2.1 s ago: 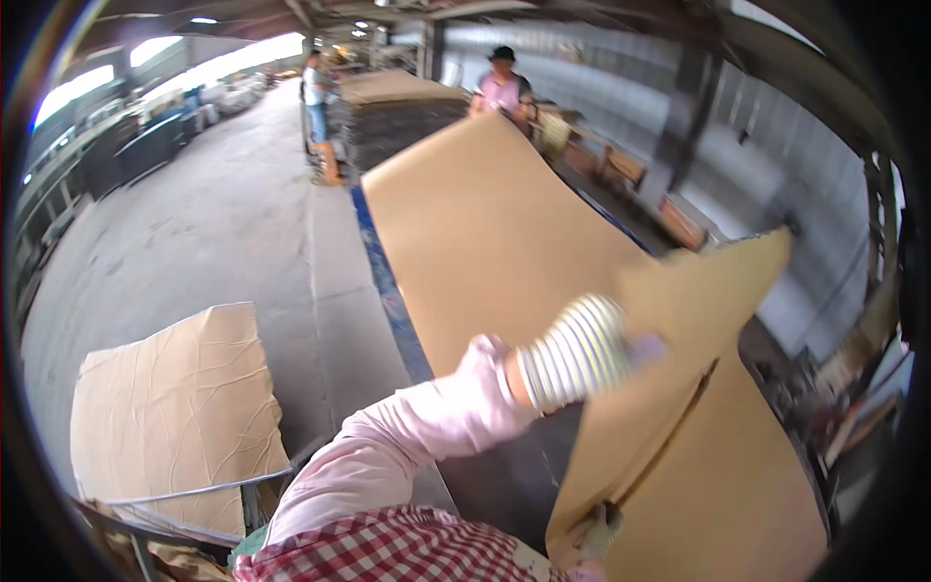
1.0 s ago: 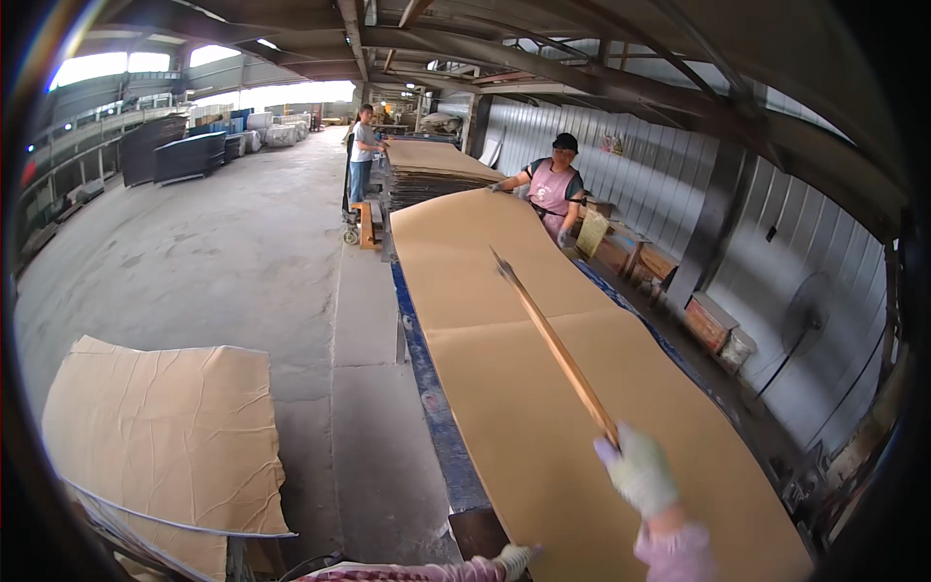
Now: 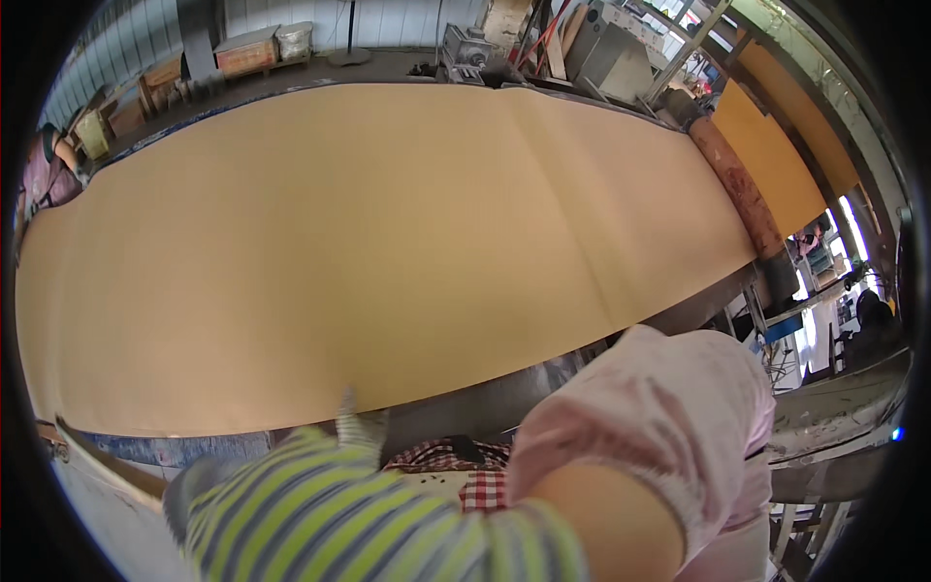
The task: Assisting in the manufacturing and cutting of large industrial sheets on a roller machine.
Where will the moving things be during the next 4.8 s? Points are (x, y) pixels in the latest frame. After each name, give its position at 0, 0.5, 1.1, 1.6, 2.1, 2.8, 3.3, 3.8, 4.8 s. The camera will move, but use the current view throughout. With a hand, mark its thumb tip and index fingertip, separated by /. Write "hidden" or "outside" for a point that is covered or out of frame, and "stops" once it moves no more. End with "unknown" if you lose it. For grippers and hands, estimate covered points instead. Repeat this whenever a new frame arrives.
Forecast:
long wooden-handled knife: (113, 469) (457, 129) (398, 138) (426, 528) (461, 281) (286, 280) (300, 321) (355, 305) (456, 103)
large tan sheet: (335, 255) (268, 254) (221, 275) (176, 320) hidden hidden hidden hidden hidden
large tan sheet: hidden hidden hidden (399, 283) (321, 289) (140, 316) (194, 301) (273, 258) (287, 206)
left hand: (330, 384)/(342, 376) (334, 431)/(345, 421) (202, 439)/(212, 425) (156, 411)/(164, 402) (292, 402)/(298, 397) (156, 430)/(155, 411) (245, 413)/(251, 410) (284, 411)/(292, 403) (284, 434)/(297, 428)
right hand: (290, 546)/(285, 495) (483, 168)/(495, 171) (446, 168)/(450, 170) outside (518, 420)/(523, 414) (374, 370)/(380, 367) (425, 402)/(420, 396) (431, 406)/(436, 399) (474, 124)/(479, 123)

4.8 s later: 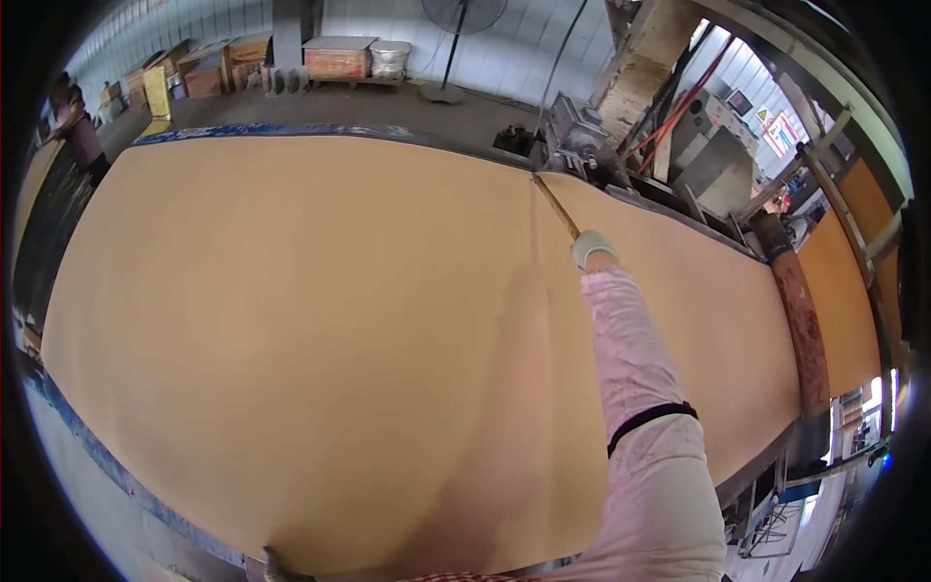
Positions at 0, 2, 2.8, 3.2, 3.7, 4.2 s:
long wooden-handled knife: (559, 210) (359, 425) (454, 517) (503, 506) (639, 343) (579, 209)
large tan sheet: hidden (197, 439) (421, 489) (366, 468) (353, 399) (337, 340)
right hand: (574, 245)/(580, 243) (406, 530)/(412, 529) outside outside (638, 423)/(643, 429) (607, 253)/(611, 250)

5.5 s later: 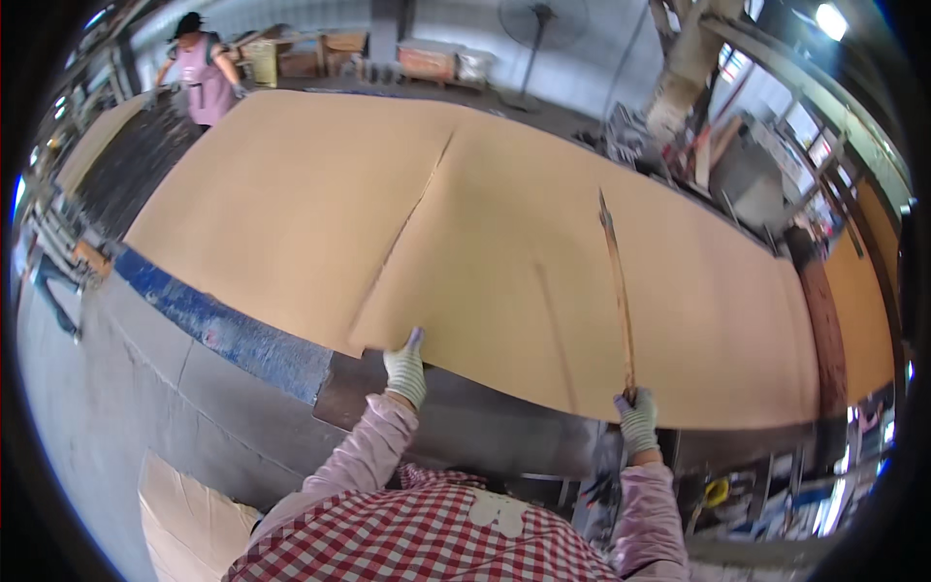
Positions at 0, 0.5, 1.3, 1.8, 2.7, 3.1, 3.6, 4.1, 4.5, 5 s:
long wooden-handled knife: (621, 298) (511, 268) (531, 313) (580, 322) (634, 189) (616, 210) (518, 499) (629, 300) (599, 278) (564, 253)
large tan sheet: (567, 276) (459, 205) (539, 269) (419, 225) (450, 227) (410, 240) (348, 265) (236, 342) stops
large tan sheet: hidden hidden hidden hidden hidden hidden (590, 323) (560, 296) (605, 248) (408, 202)
left hand: (421, 328)/(420, 325) (293, 218)/(291, 212) (353, 326)/(366, 321) (389, 344)/(397, 340) (363, 384)/(375, 391) (279, 349)/(296, 344) (229, 305)/(239, 303) (403, 376)/(422, 374) (605, 294)/(598, 280) (240, 196)/(244, 201)
right hand: (619, 399)/(629, 402) (523, 371)/(532, 367) (541, 423)/(545, 420) (566, 437)/(567, 434) (646, 218)/(651, 223) (653, 245)/(655, 246) outside (620, 452)/(627, 450) (551, 364)/(556, 362) (527, 368)/(529, 365)

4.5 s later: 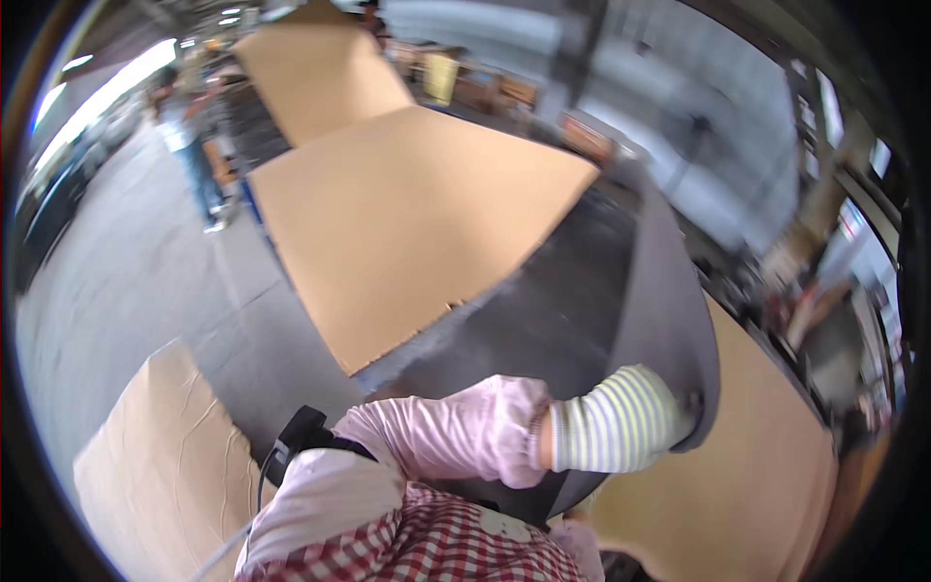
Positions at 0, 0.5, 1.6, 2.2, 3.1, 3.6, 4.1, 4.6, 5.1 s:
long wooden-handled knife: (668, 404) (648, 370) (626, 398) (673, 429) (691, 323) (455, 568) (692, 428) (619, 382) (557, 342)
large tan sheet: (684, 378) (547, 280) (497, 266) (586, 311) (546, 265) (438, 284) (367, 129) stops
large tan sheet: hidden hidden hidden hidden hidden (632, 411) (622, 381) (688, 399) (548, 320)
left hand: (668, 415)/(667, 401) (411, 209)/(410, 214) (446, 374)/(445, 370) (425, 370)/(438, 376) (369, 341)/(388, 346) (338, 288)/(349, 291) (487, 421)/(515, 451) (658, 421)/(649, 409) (436, 359)/(420, 345)
right hand: (590, 465)/(596, 465) (571, 458)/(573, 457) (584, 493)/(585, 490) (629, 497)/(628, 503) (710, 369)/(711, 373) outside (622, 543)/(627, 545) (601, 462)/(603, 455) (527, 442)/(535, 444)

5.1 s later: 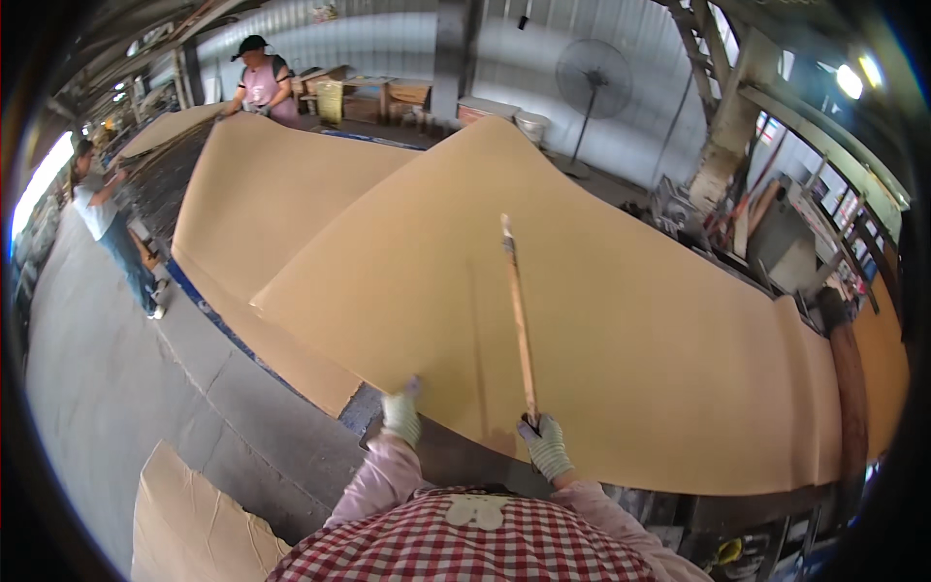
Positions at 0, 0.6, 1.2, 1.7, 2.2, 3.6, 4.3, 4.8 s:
long wooden-handled knife: (521, 323) (590, 354) (662, 367) (684, 275) (654, 304) hidden (549, 355) (588, 384)
large tan sheet: (509, 306) (578, 340) (534, 297) (549, 271) (473, 289) (302, 208) stops
large tan sheet: hidden hidden hidden hidden hidden (698, 327) (573, 324) (584, 352)
left hand: (414, 372)/(393, 363) (402, 359)/(418, 363) (430, 395)/(438, 394) (442, 427)/(451, 435) (348, 378)/(364, 377) (650, 354)/(644, 349) (452, 410)/(448, 406) (485, 426)/(496, 425)
right hand: (523, 423)/(532, 423) (566, 454)/(572, 459) (640, 450)/(641, 453) (689, 305)/(694, 310) (693, 346)/(695, 348) (572, 420)/(577, 419) (551, 455)/(560, 451) (565, 483)/(568, 481)

